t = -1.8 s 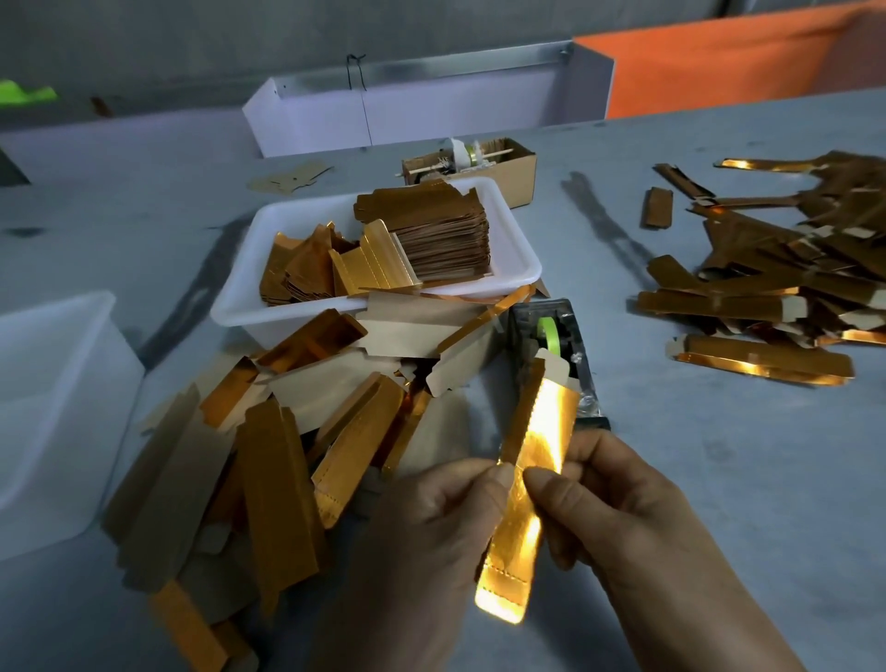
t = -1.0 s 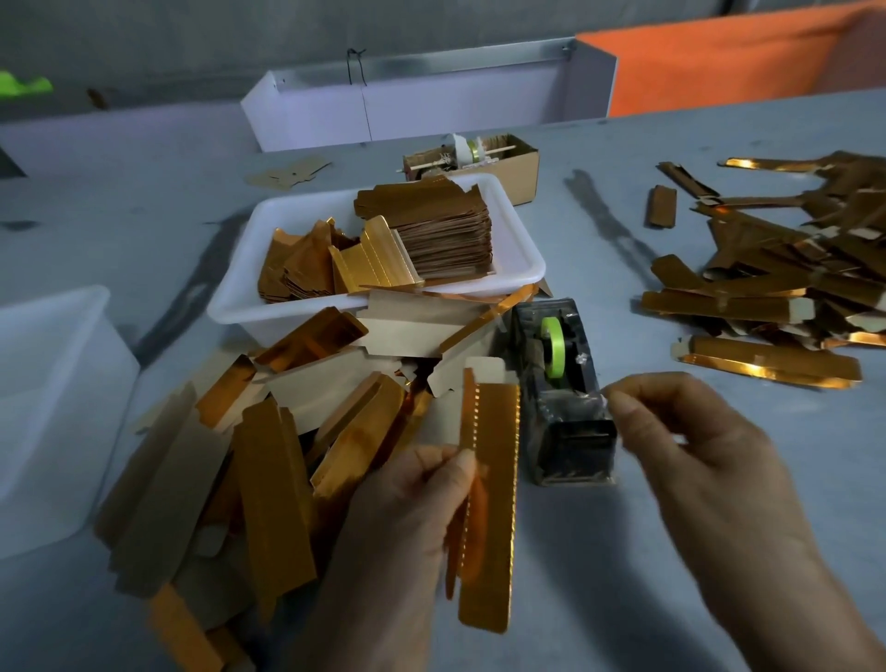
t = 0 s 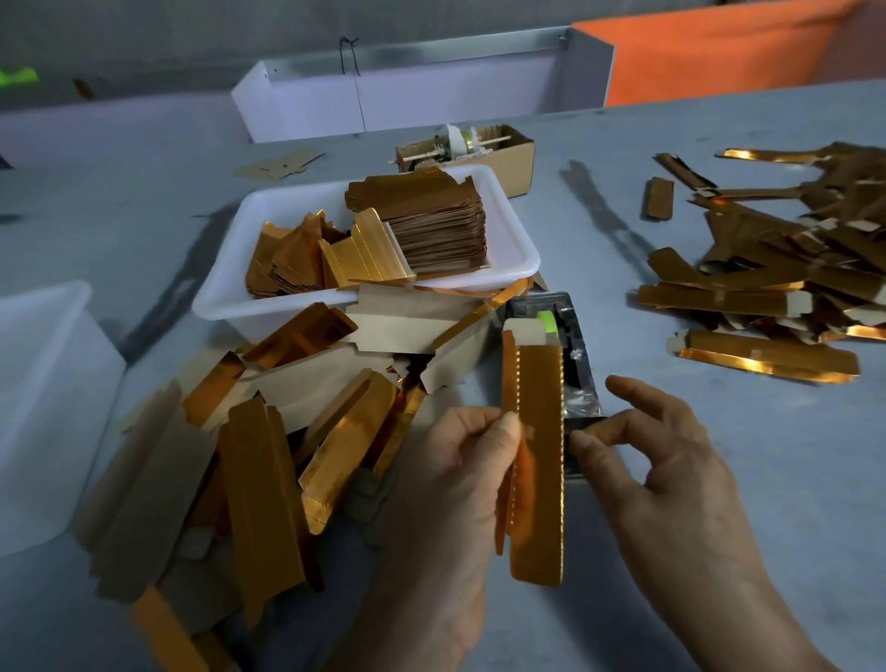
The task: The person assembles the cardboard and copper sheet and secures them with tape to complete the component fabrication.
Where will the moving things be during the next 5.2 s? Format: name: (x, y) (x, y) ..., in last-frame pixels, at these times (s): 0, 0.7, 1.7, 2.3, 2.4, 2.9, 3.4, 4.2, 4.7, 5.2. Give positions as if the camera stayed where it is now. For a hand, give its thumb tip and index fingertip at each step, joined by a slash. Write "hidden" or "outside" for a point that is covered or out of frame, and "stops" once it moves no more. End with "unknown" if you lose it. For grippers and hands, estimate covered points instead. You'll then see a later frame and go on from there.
gold foil cardboard sleeve: (533, 452) (564, 476) (579, 488) (577, 478) (578, 476) (575, 473) (589, 421) (715, 292) stops
gold foil cardboard sleeve: (469, 337) (469, 337) (469, 337) (469, 337) (469, 337) (469, 337) (469, 337) (483, 409) (545, 478) (543, 501)
left hand: (520, 413)/(540, 423) (548, 431)/(559, 429) (594, 475)/(573, 430) (566, 469)/(548, 442) (562, 470)/(546, 447) (565, 465)/(533, 460) (500, 394)/(504, 405) (445, 474)/(452, 442) (549, 543)/(538, 460) (545, 468)/(538, 473)
right hand: (564, 435)/(570, 460) (648, 403)/(625, 407) (568, 459)/(604, 410) (549, 472)/(601, 437) (544, 472)/(598, 439) (557, 511)/(544, 455) (611, 421)/(589, 433) (573, 435)/(526, 428) (541, 466)/(515, 462) (559, 490)/(540, 514)

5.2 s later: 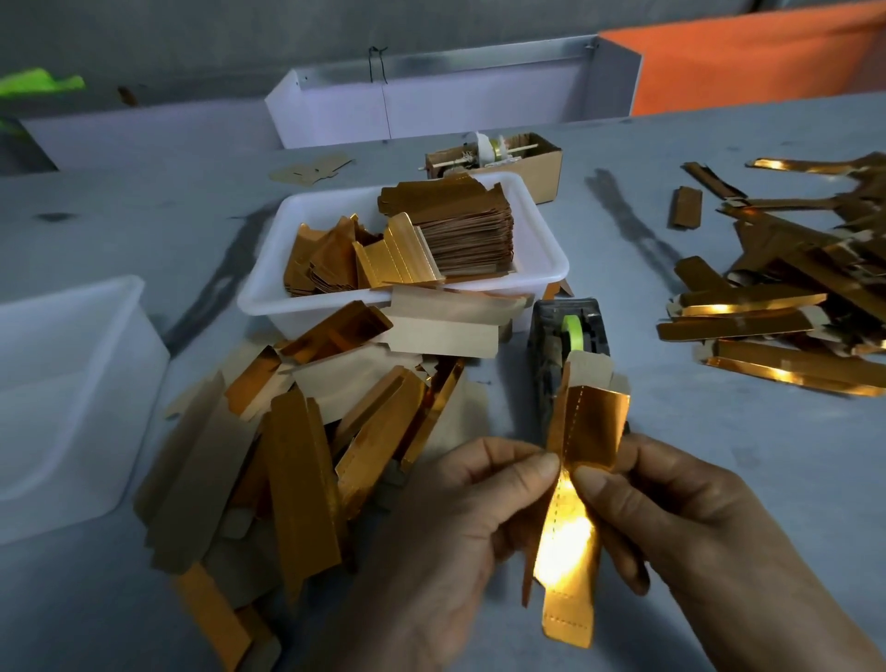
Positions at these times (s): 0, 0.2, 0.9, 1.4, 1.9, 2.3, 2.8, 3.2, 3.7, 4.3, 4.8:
gold foil cardboard sleeve: (574, 496) (570, 494) (581, 510) (587, 510) (580, 522) (554, 521) (526, 467) (528, 449) (596, 433) (559, 375) (610, 409)
left hand: (578, 464)/(569, 470) (557, 455)/(547, 450) (569, 477)/(535, 421) (575, 466)/(574, 472) (580, 481)/(552, 476) (539, 515)/(536, 541) (511, 463)/(525, 478) (510, 440)/(528, 453) (577, 422)/(586, 440) (543, 374)/(547, 398) (596, 421)/(581, 433)
right hand: (593, 483)/(572, 507) (589, 478)/(565, 503) (582, 469)/(551, 498) (587, 459)/(566, 503) (587, 461)/(548, 484) (589, 444)/(557, 462) (578, 390)/(577, 413) (606, 396)/(600, 426) (585, 448)/(586, 461) (590, 447)/(588, 464) (594, 447)/(595, 458)

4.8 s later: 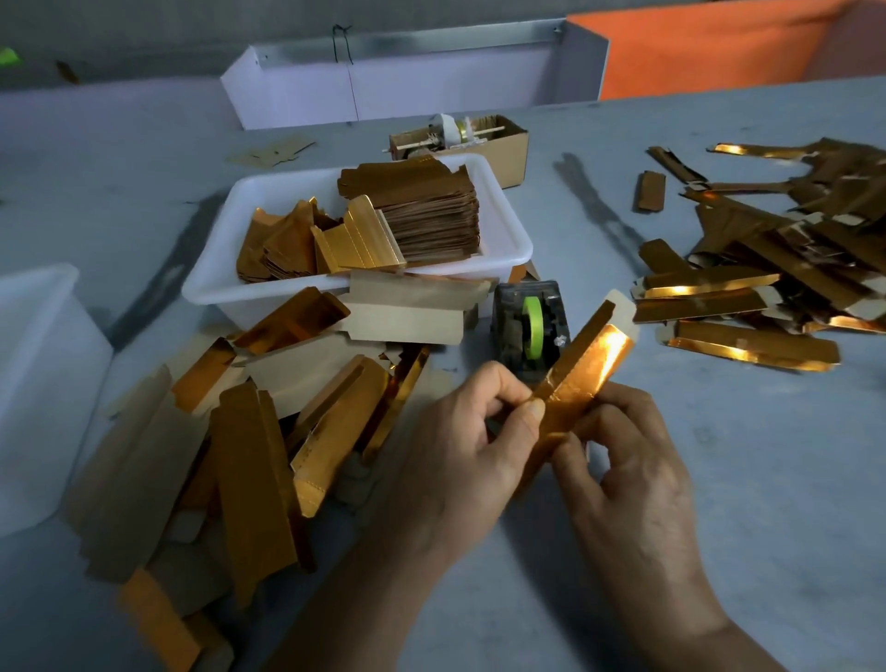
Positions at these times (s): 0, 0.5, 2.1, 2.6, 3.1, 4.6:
gold foil cardboard sleeve: (570, 392) (550, 408) (568, 366) (591, 422) (734, 259) (734, 259)
gold foil cardboard sleeve: (291, 320) (291, 320) (291, 320) (291, 320) (300, 315) (333, 286)
left hand: (554, 404)/(541, 417) (543, 400)/(542, 415) (529, 402)/(538, 435) (554, 467)/(595, 495) (297, 330)/(272, 312) (286, 324)/(226, 201)
right hand: (557, 431)/(557, 442) (629, 435)/(584, 416) (582, 448)/(555, 389) (596, 578)/(536, 485) (774, 289)/(721, 284) (495, 423)/(493, 360)

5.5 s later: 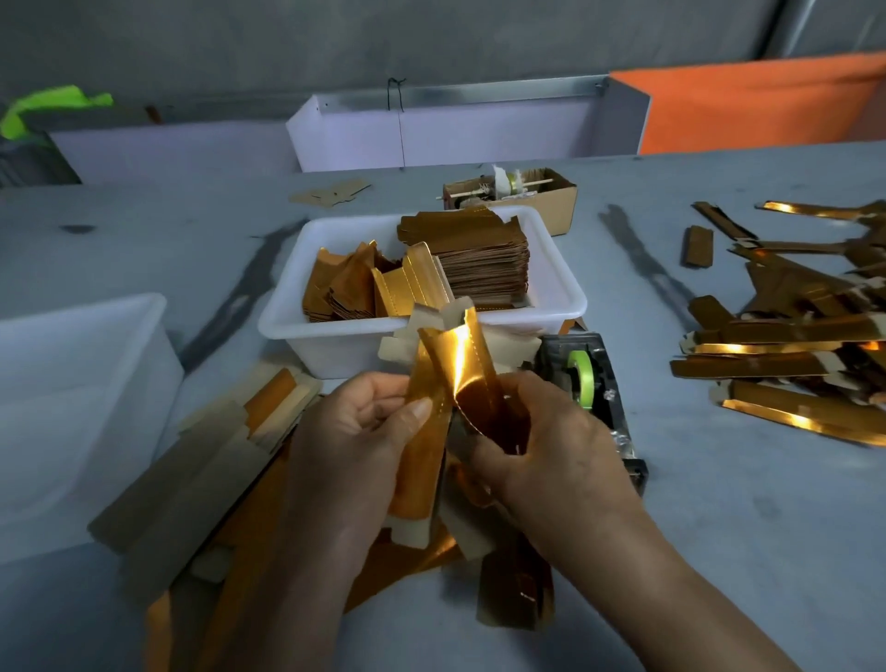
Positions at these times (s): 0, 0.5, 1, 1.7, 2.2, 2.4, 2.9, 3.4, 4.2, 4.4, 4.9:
gold foil cardboard sleeve: (478, 395) (516, 405) (560, 366) (585, 393) (556, 475) (551, 486) (560, 469) (565, 483) (583, 500) (568, 492) (565, 470)
gold foil cardboard blank: (421, 443) (376, 416) (329, 458) stops
left hand: (424, 393)/(427, 385) (369, 380)/(364, 372) (575, 482)/(525, 334) (481, 420)/(484, 353) (554, 447)/(573, 436) (541, 452)/(572, 426) (572, 480)/(577, 427) (597, 503)/(553, 393) (599, 505)/(595, 503) (571, 495)/(578, 491) (567, 458)/(575, 459)
right hand: (448, 429)/(467, 390) (518, 389)/(531, 398) (552, 402)/(537, 401) (614, 433)/(571, 406) (587, 465)/(559, 468) (594, 484)/(559, 465) (572, 507)/(577, 477) (612, 482)/(580, 446) (592, 496)/(577, 463) (646, 442)/(609, 424) (602, 433)/(594, 455)

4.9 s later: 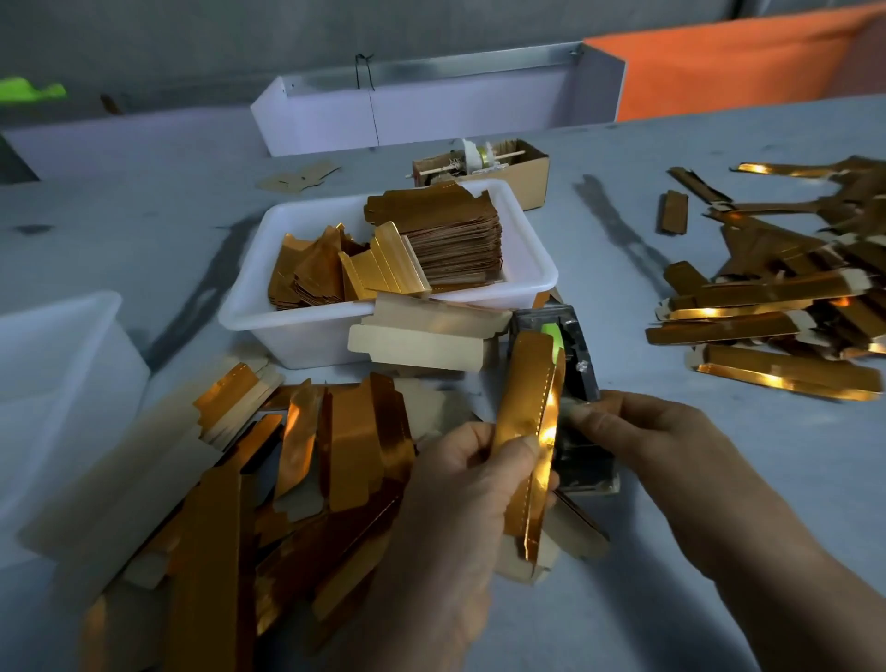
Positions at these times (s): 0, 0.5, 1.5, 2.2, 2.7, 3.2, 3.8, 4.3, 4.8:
gold foil cardboard sleeve: (529, 443) (537, 449) (575, 421) (570, 416) (579, 427) (585, 430) (584, 443) (585, 459) (574, 474)
left hand: (537, 432)/(546, 432) (547, 438)/(563, 432) (578, 419)/(585, 413) (572, 410)/(577, 404) (584, 420)/(589, 413) (597, 426)/(601, 422) (588, 433)/(598, 441) (592, 443)/(599, 450) (598, 470)/(616, 476)
right hand: (574, 404)/(567, 427) (594, 411)/(597, 440) (590, 456)/(596, 467) (646, 444)/(641, 458) (611, 438)/(595, 356) (591, 433)/(621, 350) (593, 454)/(583, 426) (597, 469)/(591, 443) (616, 515)/(620, 438)

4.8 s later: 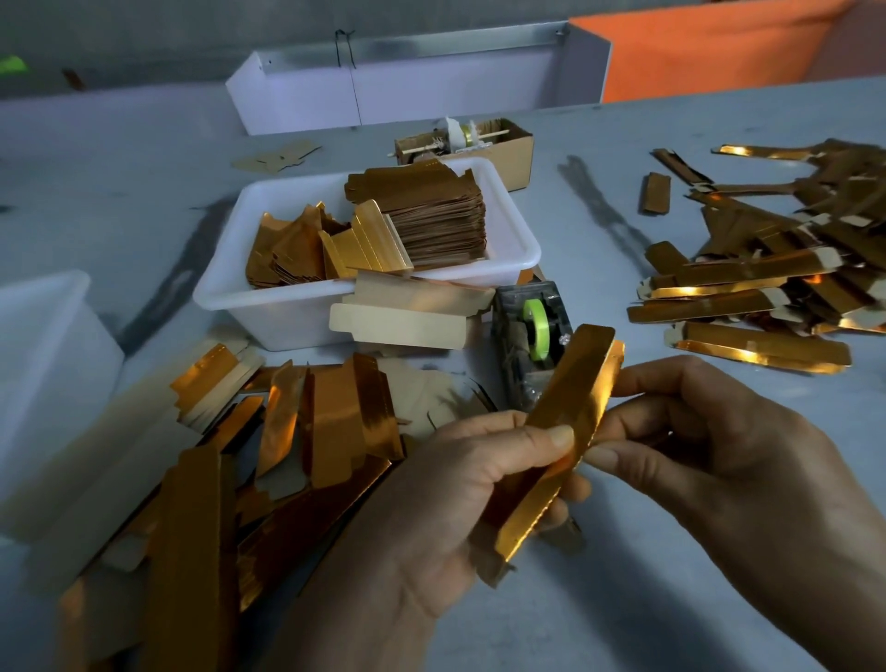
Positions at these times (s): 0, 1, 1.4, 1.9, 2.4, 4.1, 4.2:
gold foil cardboard sleeve: (554, 443) (538, 403) (546, 410) (559, 424) (549, 469) hidden (602, 520)
left hand: (577, 438)/(595, 445) (547, 385)/(550, 395) (559, 400)/(559, 406) (591, 419)/(573, 415) (566, 426)/(563, 458) unknown
right hand: (594, 479)/(598, 405) (594, 444)/(625, 369) (589, 442)/(604, 378) (582, 442)/(590, 408) (576, 488)/(568, 452) unknown

